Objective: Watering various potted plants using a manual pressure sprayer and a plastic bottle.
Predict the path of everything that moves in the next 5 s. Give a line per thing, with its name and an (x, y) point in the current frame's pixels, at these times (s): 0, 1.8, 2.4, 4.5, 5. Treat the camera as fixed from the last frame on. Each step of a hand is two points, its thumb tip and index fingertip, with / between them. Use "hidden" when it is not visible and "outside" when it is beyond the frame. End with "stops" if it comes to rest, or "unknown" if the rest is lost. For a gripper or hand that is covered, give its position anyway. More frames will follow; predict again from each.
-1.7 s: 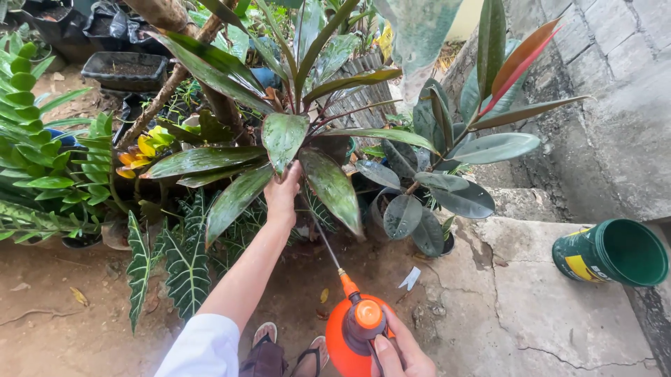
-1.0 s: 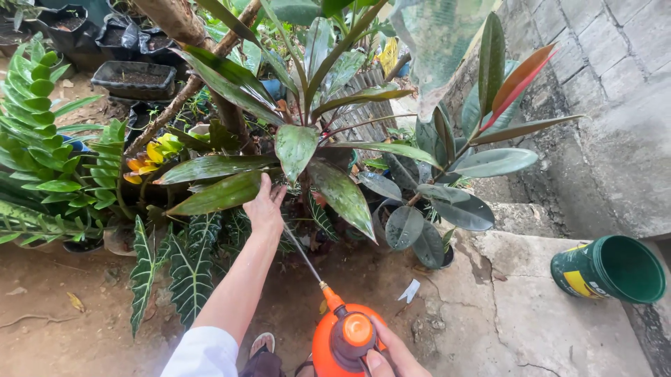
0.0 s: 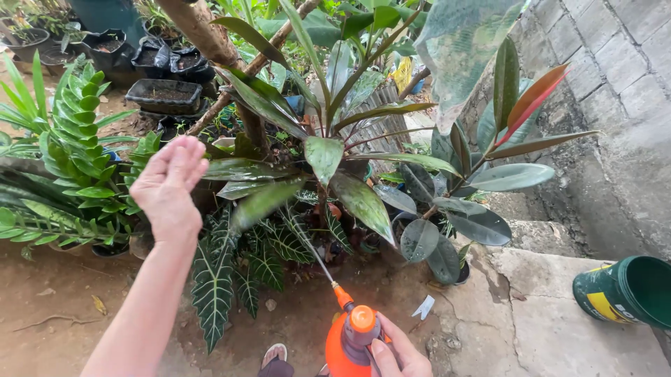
orange pressure sprayer: (353, 342) (377, 336) (380, 362) hidden hidden
left hand: (179, 150)/(183, 140) (243, 158)/(236, 153) (179, 174)/(178, 173) (311, 225)/(322, 227) (286, 230)/(279, 232)
right hand: (377, 346)/(377, 318) (401, 341)/(389, 325) (400, 352)/(400, 337) unknown

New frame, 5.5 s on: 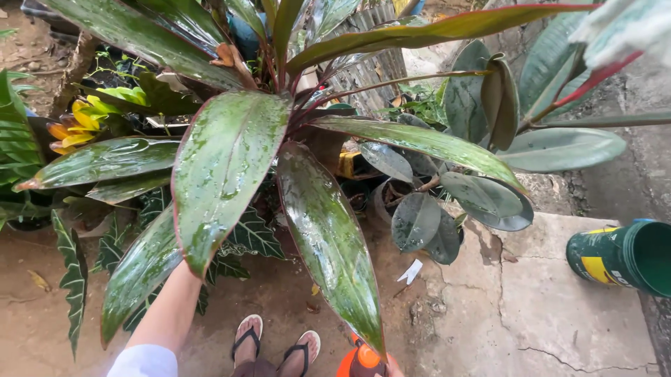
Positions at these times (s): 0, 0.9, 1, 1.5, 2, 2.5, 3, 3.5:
orange pressure sprayer: (363, 364) (358, 364) (358, 363) outside (363, 371) outside (352, 372) outside
left hand: (234, 207)/(226, 208) (204, 222)/(199, 222) (209, 224)/(204, 223) (191, 226)/(188, 225) (212, 202)/(210, 200) (216, 197)/(215, 195) (215, 199)/(214, 200) (219, 202)/(219, 203)
right hand: (373, 371)/(370, 341) (376, 367)/(375, 346) (376, 366)/(376, 344) (374, 374)/(374, 355) (379, 373)/(380, 351) (375, 373)/(378, 352) (364, 374)/(367, 350) outside

